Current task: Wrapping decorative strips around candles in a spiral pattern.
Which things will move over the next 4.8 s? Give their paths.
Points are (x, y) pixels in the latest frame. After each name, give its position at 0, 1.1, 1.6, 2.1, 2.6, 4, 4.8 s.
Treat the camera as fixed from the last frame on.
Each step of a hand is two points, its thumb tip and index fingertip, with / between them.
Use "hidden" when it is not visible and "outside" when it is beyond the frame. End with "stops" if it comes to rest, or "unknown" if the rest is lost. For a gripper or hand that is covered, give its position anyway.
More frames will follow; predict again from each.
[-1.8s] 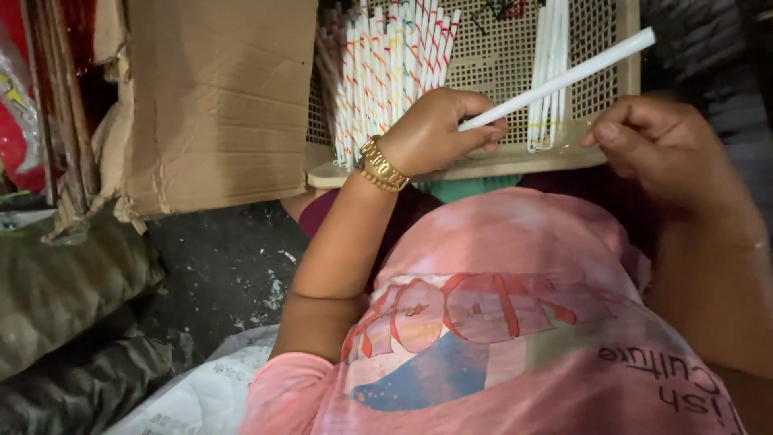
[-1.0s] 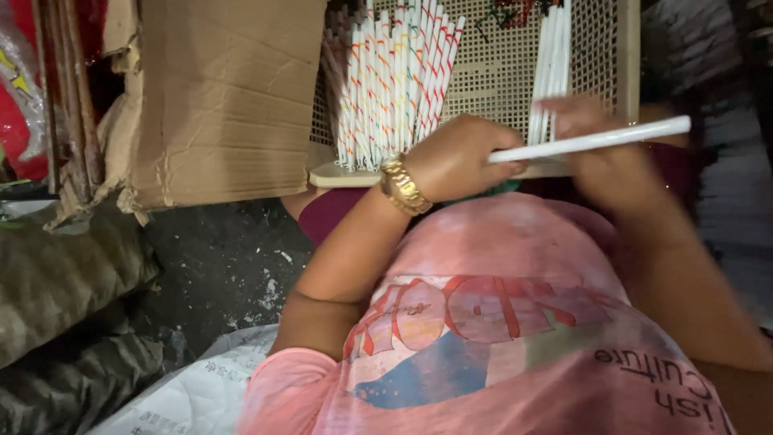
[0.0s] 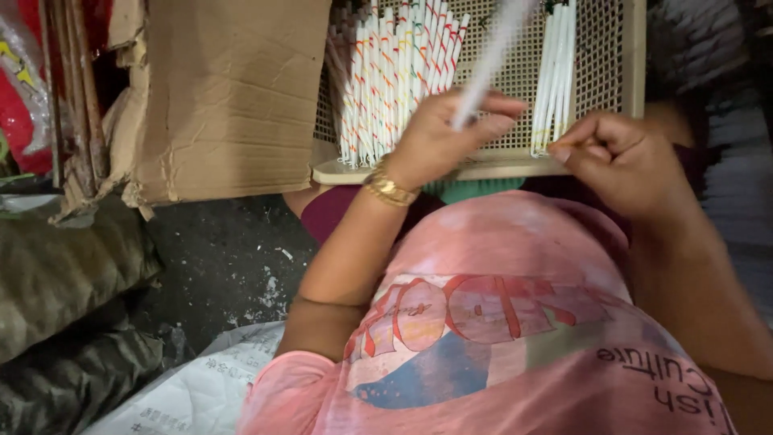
white taper candle: (488, 63) (501, 86) (515, 119) (510, 139) (525, 127) (446, 112) (454, 80)
yellow foil strip: (540, 150) hidden hidden hidden (551, 105) (447, 97) (453, 80)
left hand: (508, 131)/(519, 109) (501, 105)/(509, 64) (523, 118)/(535, 69) (532, 119)/(540, 76) (548, 145)/(555, 83) (420, 27)/outside (457, 71)/(456, 35)
right hand: (558, 149)/(565, 153) (537, 108)/(537, 113) (553, 83)/(562, 74) (554, 94)/(566, 87) (554, 106)/(577, 103) (470, 130)/(471, 131) (476, 125)/(484, 126)

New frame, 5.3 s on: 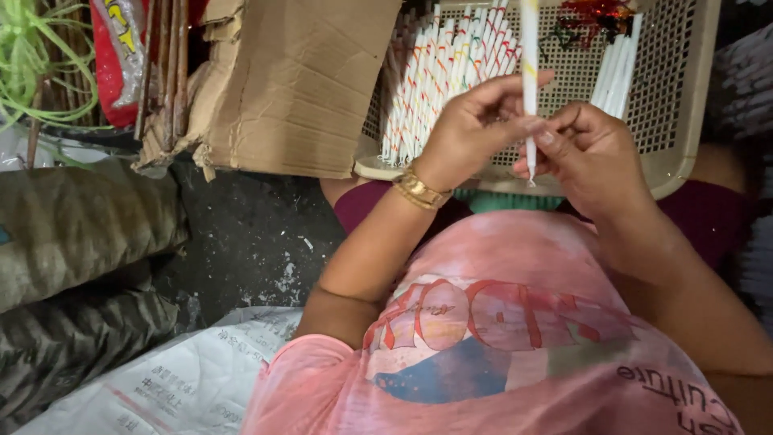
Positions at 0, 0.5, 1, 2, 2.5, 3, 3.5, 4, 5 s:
white taper candle: (530, 79) (506, 77) (438, 68) (436, 75) (441, 42) hidden hidden hidden hidden
white taper candle: hidden hidden hidden hidden hidden (604, 98) (576, 63) (599, 132) (614, 128)
yellow foil strip: (530, 73) (501, 70) (438, 68) (439, 77) (441, 42) hidden hidden hidden hidden
yellow foil strip: hidden hidden hidden hidden hidden hidden (725, 82) (627, 104) (635, 114)
left hand: (536, 123)/(537, 73) (543, 136)/(541, 72) (536, 144)/(525, 71) (553, 133)/(565, 109) (447, 133)/(433, 111) (598, 157)/(592, 142) (570, 117)/(585, 70) (608, 127)/(632, 84) (630, 135)/(657, 91)
right hand: (538, 135)/(546, 137) (555, 133)/(565, 137) (559, 139)/(579, 148) (577, 124)/(588, 147) (772, 109)/(767, 106) outside (745, 80)/(740, 97) (639, 106)/(647, 119) (650, 117)/(660, 119)

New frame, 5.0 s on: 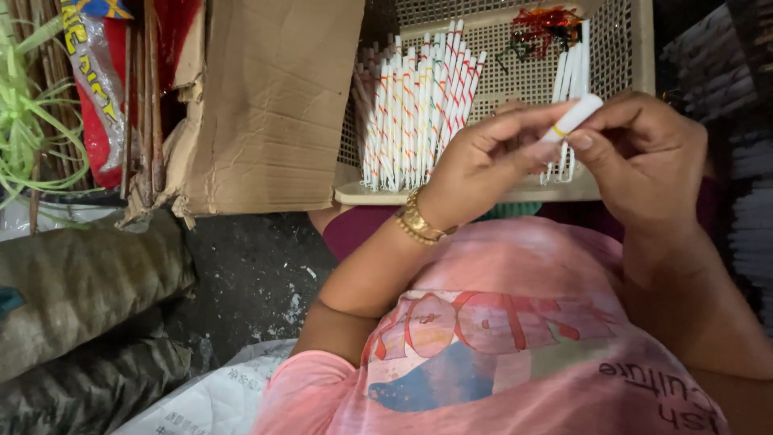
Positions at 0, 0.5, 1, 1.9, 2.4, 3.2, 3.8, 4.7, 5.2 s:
white taper candle: (543, 145) (512, 170) (490, 139) (489, 107) (495, 92) (428, 86) (405, 87) (404, 81) hidden
yellow foil strip: (559, 130) (549, 120) (505, 107) (489, 107) (495, 92) (423, 82) (402, 85) (404, 81) hidden
left hand: (555, 151)/(571, 109) (526, 132)/(553, 100) (496, 102)/(516, 84) (486, 98)/(481, 62) (513, 135)/(514, 85) (519, 150)/(501, 78) (509, 152)/(487, 79) (495, 131)/(501, 91) (490, 144)/(497, 126)
right hand: (573, 131)/(585, 131) (567, 121)/(573, 126) (539, 132)/(534, 137) (502, 147)/(505, 149) (511, 144)/(516, 147) (531, 137)/(559, 149) (530, 145)/(535, 159) (635, 128)/(595, 133) unknown

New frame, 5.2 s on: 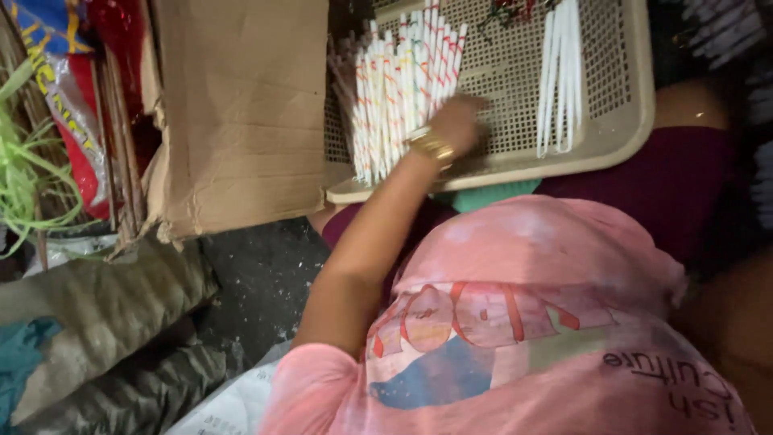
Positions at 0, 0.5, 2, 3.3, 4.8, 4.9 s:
white taper candle: hidden (525, 77) (522, 129) (527, 138) (437, 133) (443, 124)
yellow foil strip: hidden hidden (539, 112) (544, 120) (437, 133) (447, 130)
left hand: (480, 126)/(486, 106) (517, 118)/(505, 95) (528, 136)/(540, 90) (543, 156)/(545, 95) (393, 65)/(401, 23) (384, 71)/(406, 44)

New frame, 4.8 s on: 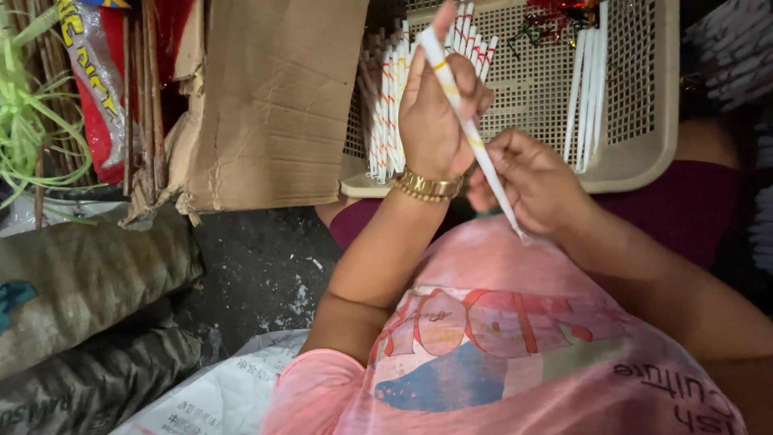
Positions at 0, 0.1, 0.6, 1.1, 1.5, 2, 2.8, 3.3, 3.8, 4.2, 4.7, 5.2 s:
white taper candle: (469, 127) (475, 119) (490, 91) (491, 76) (466, 68) (411, 82) (408, 99) (439, 76) hidden hidden hidden hidden
white taper candle: hidden hidden hidden hidden hidden hidden hidden hidden hidden (568, 90) (547, 106) (479, 57)
yellow foil strip: (469, 127) (478, 125) (489, 81) (495, 88) (470, 75) (411, 82) (412, 100) (439, 76) hidden hidden hidden hidden
green foil strip: hidden hidden hidden hidden hidden hidden hidden hidden hidden hidden (532, 32) (597, 65)
left hand: (438, 53)/(451, 13) (428, 57)/(452, 34) (494, 112)/(489, 75) (510, 138)/(511, 84) (518, 147)/(510, 84) (517, 154)/(507, 97) (504, 140)/(514, 122) (497, 121)/(502, 90) (497, 121)/(516, 109) (552, 139)/(559, 138) (544, 136)/(536, 135) (500, 125)/(502, 109)
right hand: (493, 154)/(491, 158) (498, 148)/(499, 154) (506, 142)/(508, 145) (524, 145)/(530, 145) (534, 143)/(536, 142) (541, 143)/(566, 149) (535, 135)/(551, 141) (648, 83)/(650, 119) (699, 118)/(719, 95) (566, 71)/(564, 59) (523, 52)/(527, 53) (599, 46)/(595, 43)

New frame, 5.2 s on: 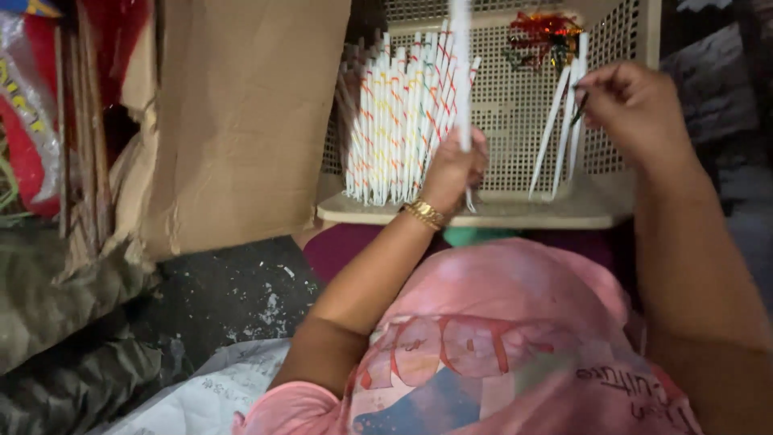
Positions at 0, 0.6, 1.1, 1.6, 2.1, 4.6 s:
white taper candle: (464, 91) (536, 112) (530, 133) (391, 78) (374, 99) (463, 133)
green foil strip: (580, 109) (547, 197) (539, 195) (546, 166) (418, 154) (556, 236)
left hand: (482, 160)/(485, 145) (518, 206)/(524, 173) (490, 205)/(503, 201) (406, 141)/(416, 148) (411, 167)/(410, 144) (503, 196)/(500, 186)
right hand: (583, 90)/(579, 87) (556, 198)/(558, 192) (571, 184)/(569, 175) (694, 138)/(706, 127) unknown

